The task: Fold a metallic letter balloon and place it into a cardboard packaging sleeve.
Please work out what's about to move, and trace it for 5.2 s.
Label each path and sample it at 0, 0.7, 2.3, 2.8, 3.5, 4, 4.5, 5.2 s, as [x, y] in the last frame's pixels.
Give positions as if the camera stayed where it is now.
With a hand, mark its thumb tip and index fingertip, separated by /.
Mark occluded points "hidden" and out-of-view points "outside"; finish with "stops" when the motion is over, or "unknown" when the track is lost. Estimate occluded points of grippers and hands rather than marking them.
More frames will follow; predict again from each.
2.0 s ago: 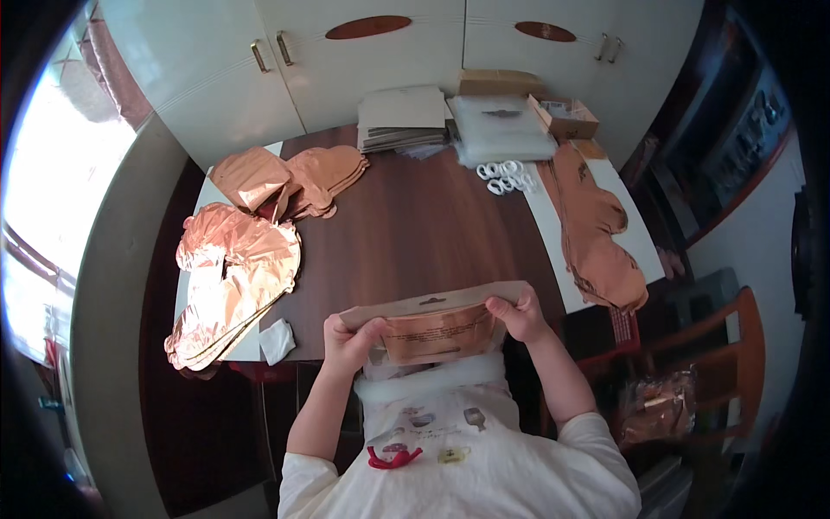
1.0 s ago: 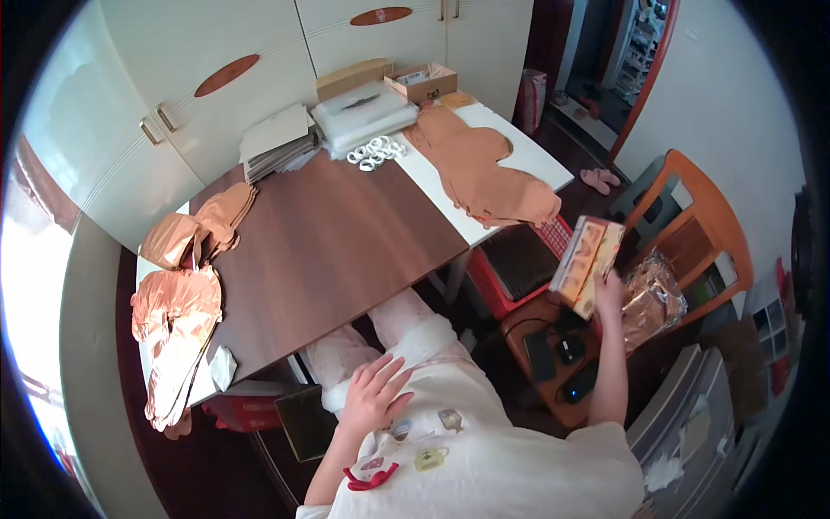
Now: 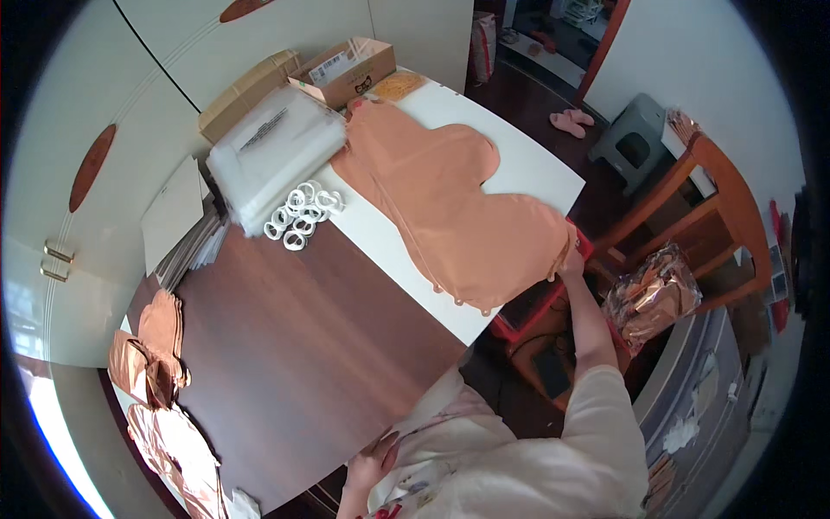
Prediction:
rose-gold letter A foil balloon: [179, 461] [179, 461] [192, 462] [186, 450] [162, 457] [155, 465] [286, 317] [291, 332]
left hand: [396, 447]/[396, 436] [386, 455]/[395, 452] [388, 497]/[379, 484] [235, 507]/[228, 506] [133, 504]/[137, 503] [179, 460]/[176, 467] [256, 342]/[245, 322] [302, 429]/[261, 398]
right hand: [550, 255]/[556, 249] [385, 444]/[399, 454] [221, 453]/[218, 449] [209, 448]/[208, 437] [221, 437]/[209, 425] [221, 470]/[194, 437] [314, 325]/[296, 314] [300, 343]/[267, 307]

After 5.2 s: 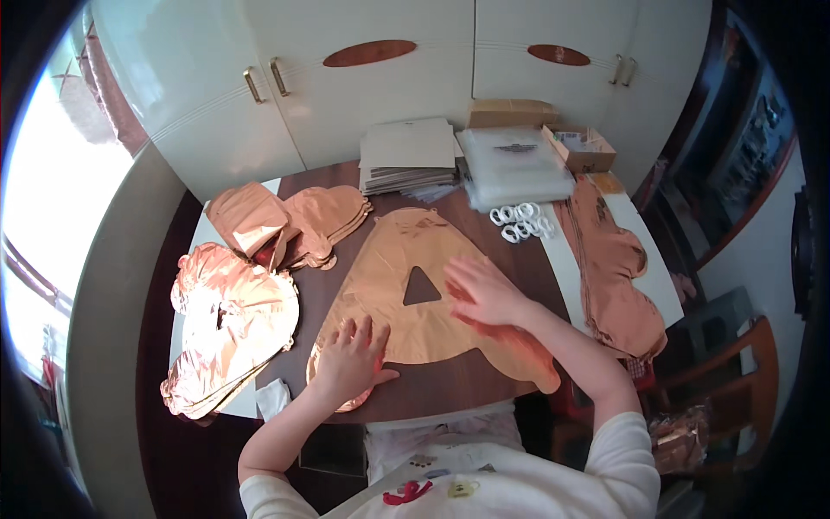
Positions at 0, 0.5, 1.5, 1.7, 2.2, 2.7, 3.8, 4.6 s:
rose-gold letter A foil balloon: [418, 301] [434, 310] [356, 352] stops
rose-gold letter F foil balloon: [607, 270] [607, 270] [612, 273] [609, 269] [720, 233] [507, 291] [445, 297] [437, 309]
left hand: [393, 375]/[384, 327] [417, 363]/[419, 310] [573, 301]/[584, 281] [575, 302]/[584, 283] [575, 297]/[583, 278] [428, 205]/[450, 227] [394, 235]/[393, 228] [394, 319]/[383, 276]
right hand: [454, 306]/[449, 264] [595, 268]/[605, 243] [614, 265]/[610, 266] [652, 258]/[647, 253] [749, 230]/[744, 221] [483, 294]/[481, 290] [431, 342]/[429, 309] [483, 323]/[484, 287]

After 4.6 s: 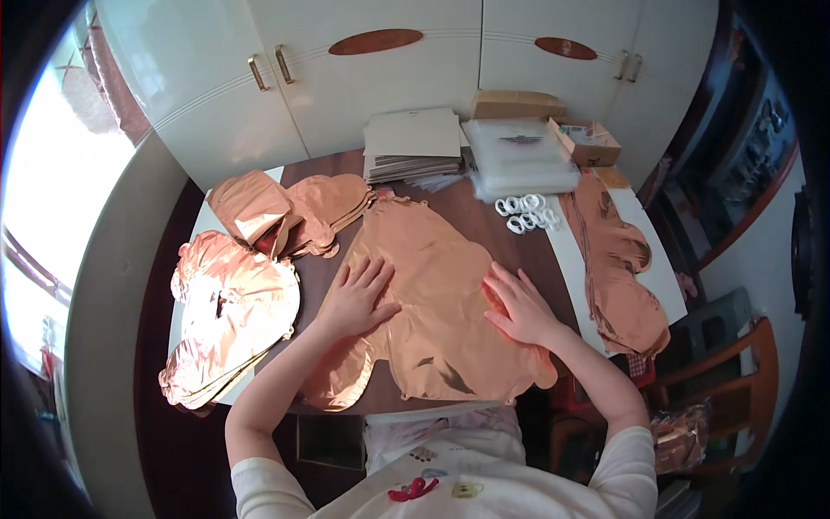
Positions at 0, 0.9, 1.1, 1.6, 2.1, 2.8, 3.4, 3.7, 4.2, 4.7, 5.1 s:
left hand: [397, 308]/[387, 264] [401, 304]/[402, 266] [399, 300]/[400, 263] [401, 306]/[399, 265] [276, 246]/[266, 222] [200, 187]/[184, 181] [268, 248]/[268, 244] [276, 254]/[273, 247] [279, 255]/[277, 249] [282, 255]/[280, 247] [291, 257]/[287, 249]
right hand: [487, 315]/[489, 278] [498, 319]/[503, 286] [498, 320]/[503, 290] [500, 319]/[503, 288] [361, 277]/[351, 249] [320, 252]/[319, 233] [302, 245]/[305, 241] [299, 240]/[308, 237] [305, 247]/[303, 241] [302, 240]/[305, 236] [306, 226]/[311, 222]

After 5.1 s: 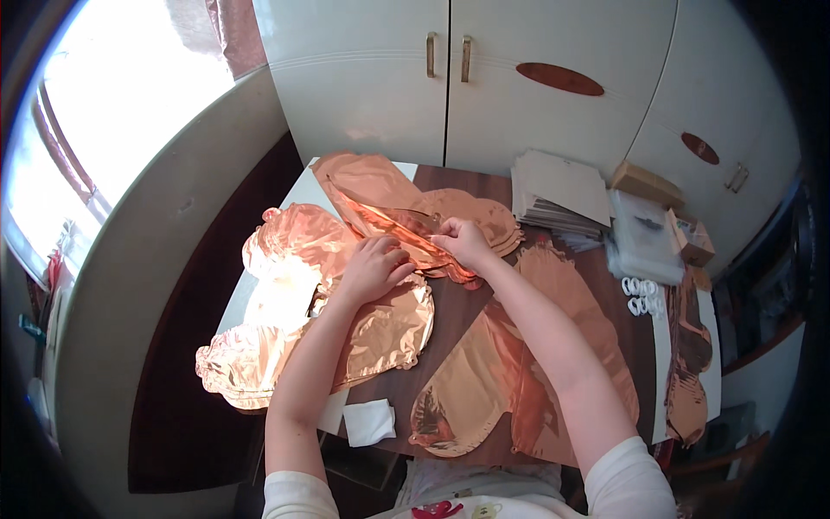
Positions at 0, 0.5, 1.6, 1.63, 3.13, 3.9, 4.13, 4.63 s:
rose-gold letter F foil balloon: [568, 344] [568, 344] [568, 344] [568, 344] [568, 344] [568, 344] [584, 335] [582, 328]
rose-gold letter L foil balloon: [405, 221] [441, 129] [651, 381] [644, 388] [603, 374] [607, 382] stops
left hand: [409, 269]/[403, 258] [417, 272]/[400, 250] [535, 297]/[542, 313] [534, 302]/[538, 312] [525, 380]/[531, 323] [532, 382]/[538, 327] stops
right hand: [430, 240]/[434, 237] [489, 108]/[493, 101] [600, 404]/[600, 393] [591, 413]/[591, 402] [579, 351]/[577, 330] [580, 353]/[579, 329] [581, 344]/[591, 321] [577, 331]/[591, 314]

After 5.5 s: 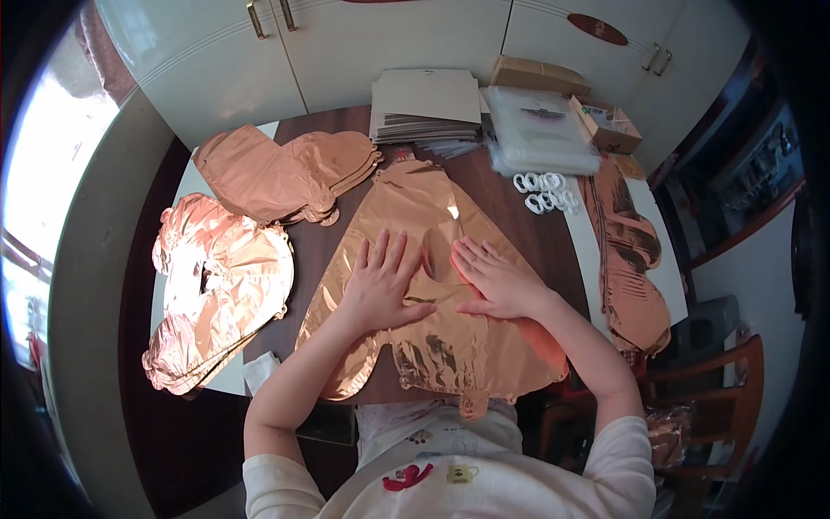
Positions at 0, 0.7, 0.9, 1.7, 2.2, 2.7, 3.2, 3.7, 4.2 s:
left hand: [431, 308]/[417, 245] [430, 307]/[431, 255] [428, 306]/[429, 254] [460, 263]/[454, 222] [528, 475]/[553, 467] outside [442, 290]/[447, 248] [437, 294]/[436, 248] [436, 298]/[433, 248]
right hand: [459, 311]/[453, 250] [465, 268]/[456, 220] [468, 282]/[454, 212] unknown

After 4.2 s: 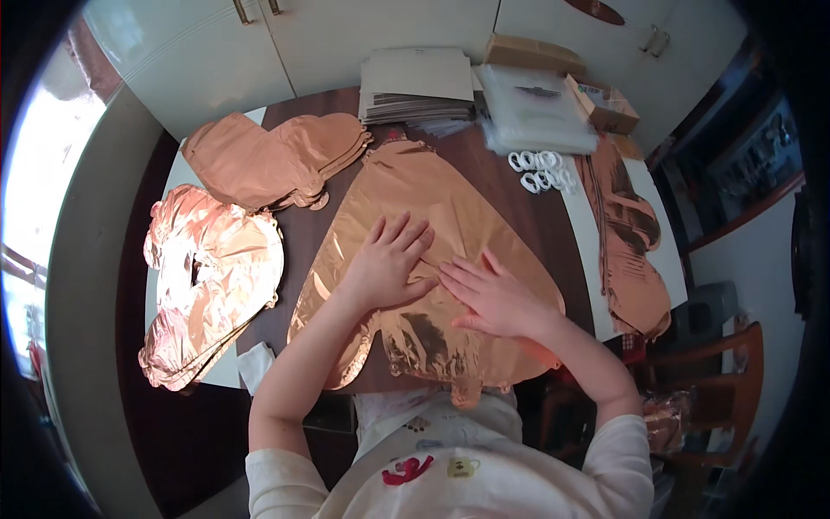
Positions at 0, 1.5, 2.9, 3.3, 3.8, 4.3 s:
rose-gold letter F foil balloon: [444, 244] [450, 274] stops
rose-gold letter L foil balloon: [431, 305] [431, 313] [429, 323] stops
left hand: [431, 282]/[427, 230] [429, 299]/[425, 229] [432, 317]/[426, 228] stops
right hand: [453, 322]/[445, 267] [450, 381]/[460, 336] [477, 348]/[477, 325] [474, 350]/[475, 321] [472, 356]/[470, 300] [483, 371]/[474, 337]

